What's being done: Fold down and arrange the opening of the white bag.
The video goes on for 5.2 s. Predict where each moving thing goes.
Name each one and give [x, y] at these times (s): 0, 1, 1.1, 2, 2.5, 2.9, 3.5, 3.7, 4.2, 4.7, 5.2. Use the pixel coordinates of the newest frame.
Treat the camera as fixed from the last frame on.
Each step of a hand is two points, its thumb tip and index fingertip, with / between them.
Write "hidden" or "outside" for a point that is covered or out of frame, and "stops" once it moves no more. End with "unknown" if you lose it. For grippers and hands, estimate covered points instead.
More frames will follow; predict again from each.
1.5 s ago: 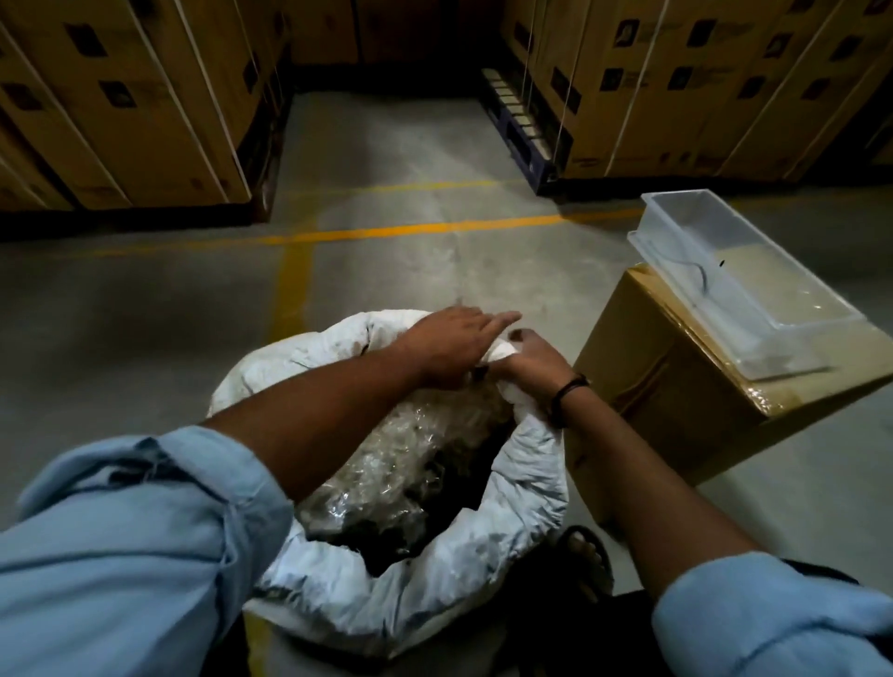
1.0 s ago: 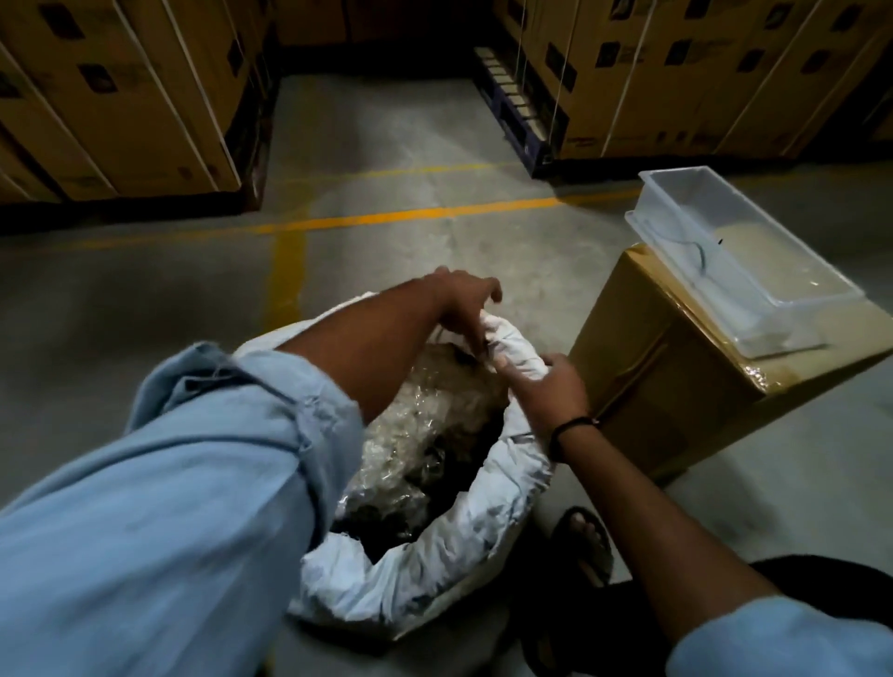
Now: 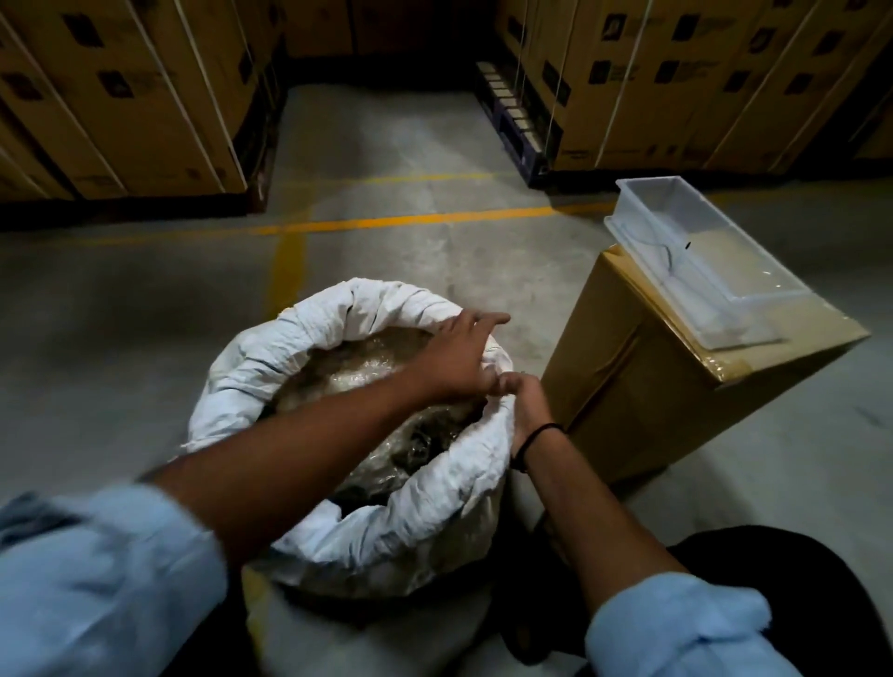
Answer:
white woven sack of clear plastic pieces: [360, 440] [358, 455] [355, 452] [362, 451] [341, 457] [341, 448] [348, 428] [356, 423] [356, 431] [350, 422] [331, 437]
left hand: [509, 375]/[506, 314] [403, 508]/[389, 438] [370, 488]/[373, 442] [366, 557]/[377, 478] [253, 542]/[243, 478] [291, 391]/[271, 321] [239, 311]/[260, 323] [257, 302]/[257, 326] [288, 353]/[253, 288] [207, 342]/[173, 285] [292, 472]/[318, 419]
right hand: [493, 392]/[472, 374] [454, 438]/[457, 403] [441, 460]/[433, 386] [414, 516]/[408, 482] [395, 505]/[391, 472] [368, 395]/[356, 330] [388, 299]/[387, 297] [386, 294]/[402, 275] [374, 337]/[401, 284] [417, 289]/[433, 252] [318, 443]/[327, 396]

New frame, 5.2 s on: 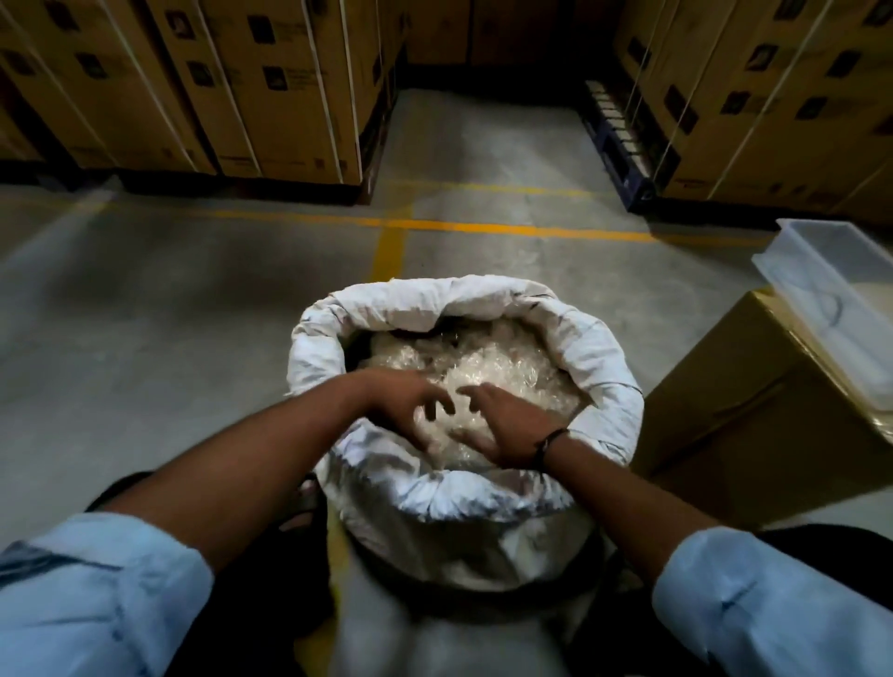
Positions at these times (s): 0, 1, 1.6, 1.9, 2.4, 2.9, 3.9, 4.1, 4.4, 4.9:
white woven sack of clear plastic pieces: [465, 430] [474, 447] [468, 438] [473, 431] [476, 434] [478, 427] [489, 417] [482, 433] [477, 440] [477, 448]
left hand: [433, 456]/[450, 411] [342, 474]/[365, 428] [401, 347]/[374, 323] [409, 346]/[370, 292] [402, 300]/[393, 318] [425, 289]/[396, 268] [480, 381]/[482, 349] [446, 528]/[464, 451] [441, 553]/[437, 481] [386, 542]/[400, 467]
right hand: [455, 433]/[461, 390] [520, 502]/[524, 475] [550, 409]/[571, 367] [550, 376]/[584, 333] [580, 348]/[595, 317] [534, 309]/[558, 273] [513, 380]/[517, 349] [485, 512]/[490, 449] [478, 589]/[474, 494] [494, 511]/[482, 477]

